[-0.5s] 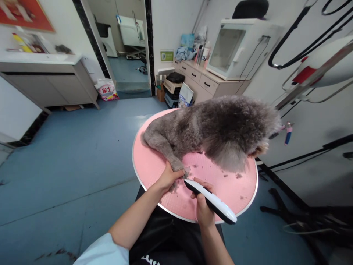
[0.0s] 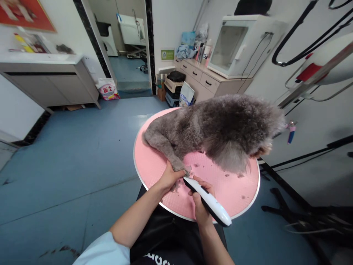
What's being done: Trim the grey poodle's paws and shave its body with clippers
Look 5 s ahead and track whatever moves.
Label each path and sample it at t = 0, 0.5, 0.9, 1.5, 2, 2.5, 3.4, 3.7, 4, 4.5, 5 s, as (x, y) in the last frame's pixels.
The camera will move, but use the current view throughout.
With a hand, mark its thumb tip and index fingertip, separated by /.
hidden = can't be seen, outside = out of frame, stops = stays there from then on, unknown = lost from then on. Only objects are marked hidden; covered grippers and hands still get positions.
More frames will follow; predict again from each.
white and black electric clippers: (207, 200) (193, 200) (181, 199) (207, 196) (205, 193) (210, 191) (198, 197) (214, 194) (209, 186) (195, 199) (214, 192)
left hand: (187, 171)/(178, 159) (187, 171)/(178, 160) (184, 167)/(177, 162) (185, 171)/(178, 161) (185, 167)/(177, 162) (186, 171)/(181, 167) (184, 170)/(184, 170) (184, 171)/(182, 171) stops

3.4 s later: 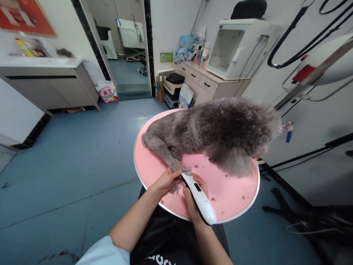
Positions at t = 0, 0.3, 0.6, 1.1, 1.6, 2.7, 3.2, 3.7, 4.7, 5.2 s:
white and black electric clippers: (199, 197) (214, 194) (209, 186) (196, 199) (214, 191) (195, 174) (204, 169) (207, 171) (212, 194) (205, 194)
right hand: (186, 187)/(194, 179) (200, 184)/(202, 181) (200, 179)/(201, 176) (183, 187)/(193, 179) (198, 186)/(206, 180) (194, 178)/(193, 166) (196, 168)/(199, 165) (199, 166)/(198, 168) (196, 189)/(203, 182) (191, 192)/(195, 183)

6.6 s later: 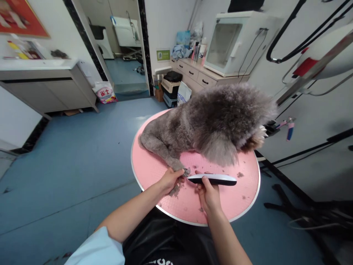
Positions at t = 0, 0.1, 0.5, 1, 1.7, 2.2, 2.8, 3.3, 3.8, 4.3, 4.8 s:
white and black electric clippers: (212, 180) (214, 179) (209, 190) (208, 189) (196, 199) (203, 205) (206, 199) (199, 197) (201, 189) (203, 186) (192, 186)
right hand: (203, 174)/(199, 173) (203, 174)/(199, 173) (195, 183)/(204, 178) (194, 182)/(201, 177) (186, 190)/(197, 179) (192, 191)/(195, 191) (193, 193)/(195, 186) (189, 190)/(190, 184) (189, 189)/(192, 180) (188, 183)/(193, 174) (185, 187)/(181, 177)

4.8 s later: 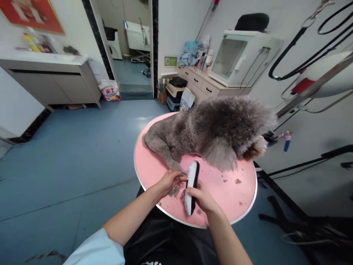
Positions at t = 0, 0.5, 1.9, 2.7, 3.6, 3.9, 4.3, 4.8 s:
white and black electric clippers: (192, 188) hidden (197, 187) (203, 201) (195, 210) (194, 211) (195, 206) (195, 204)
left hand: (184, 172)/(184, 174) (177, 166)/(175, 163) (174, 164)/(171, 162) unknown

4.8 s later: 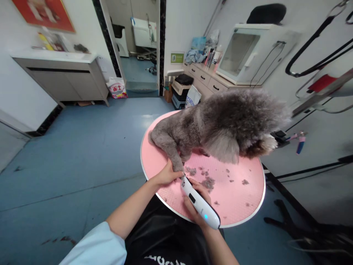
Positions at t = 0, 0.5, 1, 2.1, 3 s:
white and black electric clippers: (200, 202) (195, 202) (200, 197) (239, 184) (188, 184)
grey poodle: (218, 125) (220, 129) (220, 130) (212, 133) (199, 142)
left hand: (186, 173)/(180, 159) (185, 171)/(180, 162) (185, 171)/(180, 161) (172, 160)/(170, 161) (162, 146)/(159, 148)
right hand: (186, 197)/(191, 189) (183, 195)/(187, 187) (188, 189)/(193, 183) (230, 176)/(230, 177) (190, 178)/(187, 178)

